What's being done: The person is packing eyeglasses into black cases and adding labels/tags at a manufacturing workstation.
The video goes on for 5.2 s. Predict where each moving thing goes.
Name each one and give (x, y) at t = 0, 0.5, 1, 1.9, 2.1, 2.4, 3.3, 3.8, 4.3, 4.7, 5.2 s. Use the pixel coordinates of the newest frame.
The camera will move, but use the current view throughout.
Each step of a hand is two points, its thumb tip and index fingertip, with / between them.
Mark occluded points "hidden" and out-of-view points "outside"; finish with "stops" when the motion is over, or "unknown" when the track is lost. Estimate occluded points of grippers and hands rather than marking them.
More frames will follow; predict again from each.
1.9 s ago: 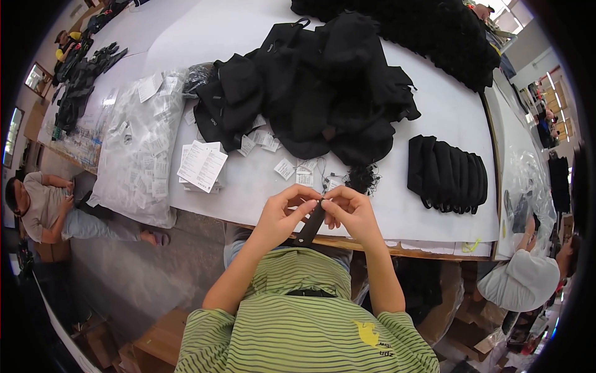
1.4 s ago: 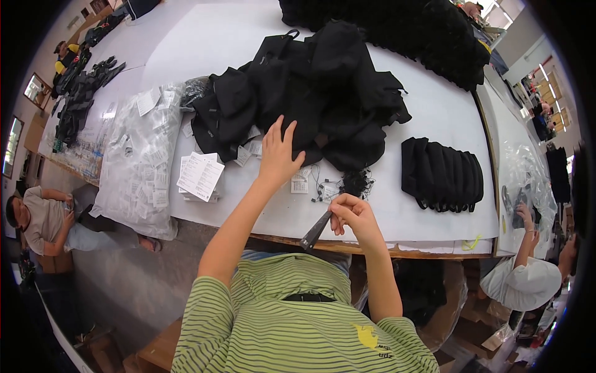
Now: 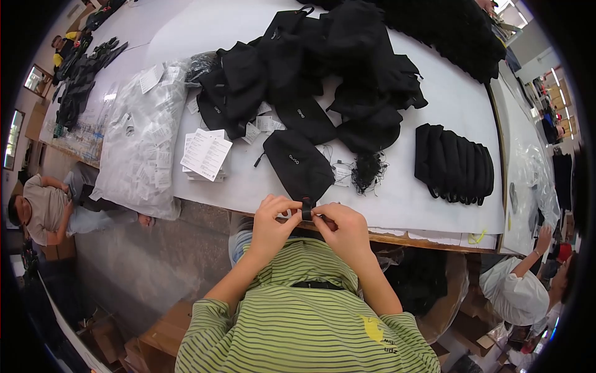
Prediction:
black zippered pouch: (299, 165) (296, 171) (296, 171) (296, 171) (296, 171) (296, 171) (327, 152) (319, 149) (314, 146) (319, 150) (376, 148)
black and white hang tags on a string: (308, 215) (320, 233) (323, 208) (318, 211) (317, 211) (320, 212) (319, 240) (313, 244) stops
left hand: (300, 217)/(298, 209) (290, 202)/(291, 203) (320, 223)/(318, 219) (317, 224)/(314, 223) (318, 226)/(314, 225) (321, 233)/(317, 231) (315, 232)/(310, 221) (311, 234)/(321, 227) (306, 223)/(307, 217) (304, 229)/(302, 223) (307, 230)/(323, 225)
right hand: (315, 216)/(317, 212) (344, 213)/(348, 201) (336, 212)/(335, 212) (325, 218)/(328, 217) (326, 220)/(329, 219) (329, 222)/(329, 224) (333, 191)/(361, 158) (328, 203)/(359, 164) (324, 199)/(356, 164) (332, 194)/(360, 161) (377, 189)/(395, 166)

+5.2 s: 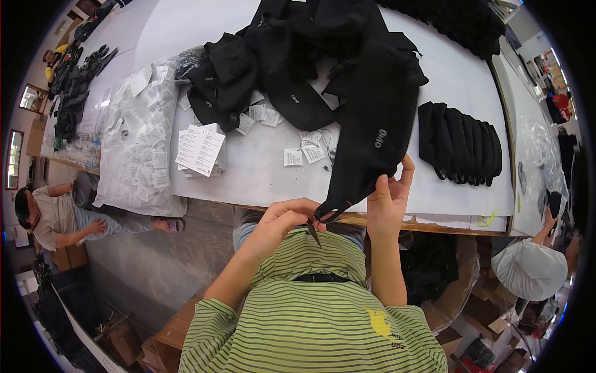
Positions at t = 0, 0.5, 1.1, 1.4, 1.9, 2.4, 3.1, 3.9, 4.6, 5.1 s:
black zippered pouch: (374, 131) (391, 157) (348, 166) stops
black and white hang tags on a string: (314, 234) (305, 218) (315, 232) hidden hidden hidden hidden hidden hidden hidden
left hand: (307, 221)/(323, 215) (310, 202)/(312, 199) (327, 215)/(327, 203) (330, 218)/(332, 206) (326, 216)/(330, 205) (329, 216)/(332, 204) (328, 216)/(329, 205) (333, 221)/(333, 210) stops
right hand: (379, 174)/(397, 149) (375, 190)/(390, 159) (348, 211)/(352, 202) (345, 214)/(348, 203) (346, 216)/(347, 207) (347, 212)/(350, 206) (348, 208)/(350, 200) (350, 217)/(348, 208) stops

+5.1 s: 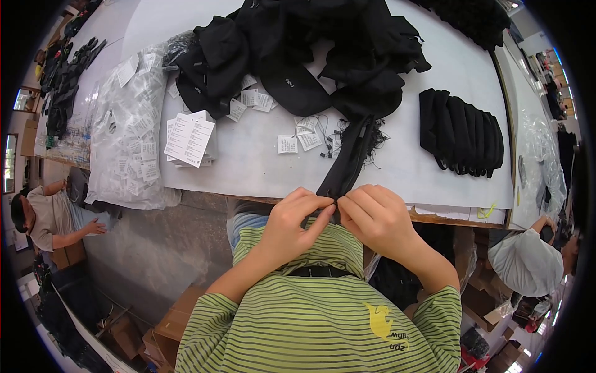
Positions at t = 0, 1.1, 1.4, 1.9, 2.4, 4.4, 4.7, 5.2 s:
black zippered pouch: (348, 158) (347, 157) (339, 157) (339, 171) (339, 179) (329, 192) (335, 205) (333, 209)
black and white hang tags on a string: hidden (313, 217) (315, 213) (292, 218) (292, 221) hidden hidden (294, 217)
left hand: (330, 211)/(329, 201) (328, 210)/(327, 200) (297, 191)/(293, 190) (319, 221)/(308, 206) (323, 228)/(309, 220) (309, 204)/(299, 189) (318, 211)/(312, 195) (314, 216)/(312, 206)
right hand: (348, 211)/(348, 202) (347, 206)/(344, 198) (345, 206)/(345, 201) (329, 211)/(331, 209) (323, 221)/(326, 215) (320, 193)/(319, 187) (331, 208)/(327, 203) (324, 220)/(325, 215)

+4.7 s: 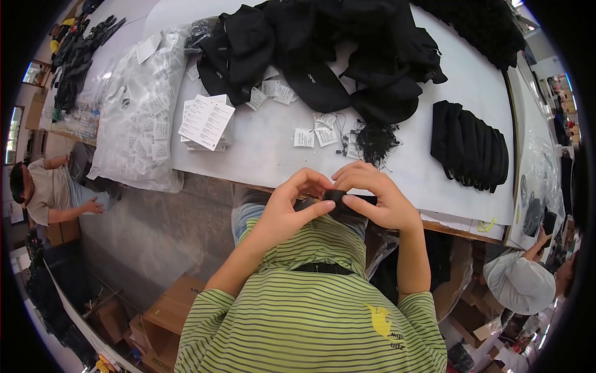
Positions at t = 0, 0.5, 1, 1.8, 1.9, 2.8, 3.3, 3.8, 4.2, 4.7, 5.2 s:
black zippered pouch: (350, 200) (349, 204) (346, 193) (344, 183) (344, 183) (344, 182) (345, 179) (343, 178) (340, 180) (343, 180) (332, 179)
black and white hang tags on a string: hidden (309, 208) (310, 215) hidden hidden hidden (324, 216) (323, 214) (319, 217) (317, 216) (314, 207)
left hand: (333, 205)/(328, 188) (329, 209)/(328, 199) (323, 209)/(325, 198) (317, 210)/(318, 202) (318, 210)/(318, 203) (318, 203)/(319, 197) (314, 203)/(311, 198) (312, 204)/(308, 200) (308, 207)/(307, 198) (316, 210)/(314, 196) (289, 190)/(291, 185)
right hand: (346, 203)/(341, 198) (339, 214)/(340, 209) (338, 206)/(338, 198) (333, 208)/(332, 202) (332, 209)/(331, 202) (331, 208)/(332, 202) (328, 206)/(327, 199) (328, 202)/(330, 197) (324, 206)/(326, 202) (328, 207)/(330, 200) (368, 200)/(361, 174)

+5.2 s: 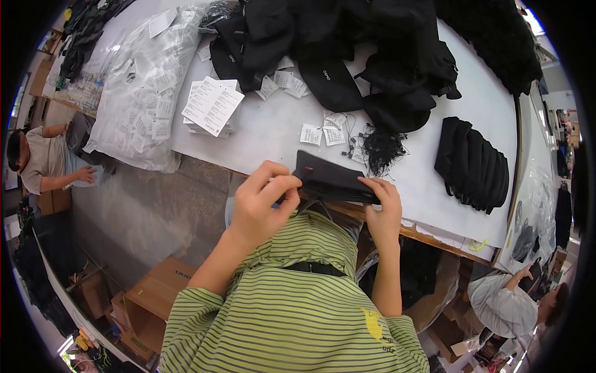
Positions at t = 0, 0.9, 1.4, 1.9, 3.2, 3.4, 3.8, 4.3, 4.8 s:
black zippered pouch: (335, 180) (332, 198) (315, 200) (307, 207) (286, 205) (286, 205) (284, 191) (330, 218) (336, 217)
black and white hang tags on a string: (314, 207) hidden hidden hidden (397, 209) (397, 215) (388, 159) (398, 151) (406, 153)
left hand: (291, 187)/(294, 183) (309, 214)/(320, 207) (299, 217)/(308, 209) (286, 219)/(298, 210) (260, 221)/(257, 209) (255, 218)/(254, 207) (255, 215)/(257, 202) (300, 238)/(303, 228) (303, 235)/(305, 224)
right hand: (367, 205)/(364, 179) (345, 188)/(351, 153) (340, 208)/(339, 200) (330, 221)/(330, 210) (390, 212)/(391, 212) (392, 218)/(388, 214) (381, 166)/(380, 161) (409, 151)/(394, 151) (413, 151)/(400, 162)

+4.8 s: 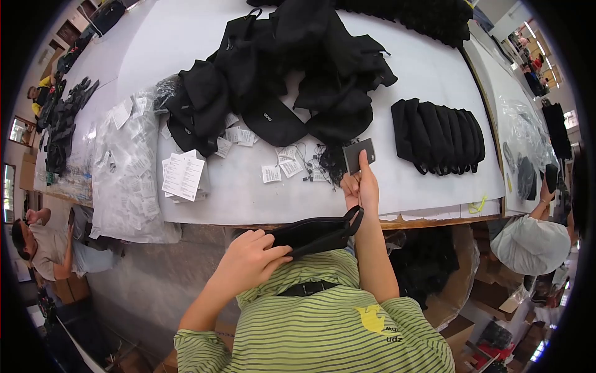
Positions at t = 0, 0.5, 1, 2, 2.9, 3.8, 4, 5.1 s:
black zippered pouch: (312, 236) (308, 234) (304, 233) (265, 196) (314, 226) (285, 192) (292, 199) (495, 128)
left hand: (287, 260)/(286, 251) (298, 244)/(298, 238) (279, 181)/(277, 171) (282, 216)/(279, 194) (319, 228)/(319, 209) (270, 194)/(284, 190) (270, 202)/(283, 197) (237, 191)/(235, 175)
right hand: (364, 151)/(356, 166) (314, 239)/(327, 229) (323, 246)/(328, 232) (320, 207)/(316, 204) (342, 179)/(348, 166) (309, 237)/(287, 219) (325, 220)/(302, 202) (495, 154)/(505, 153)

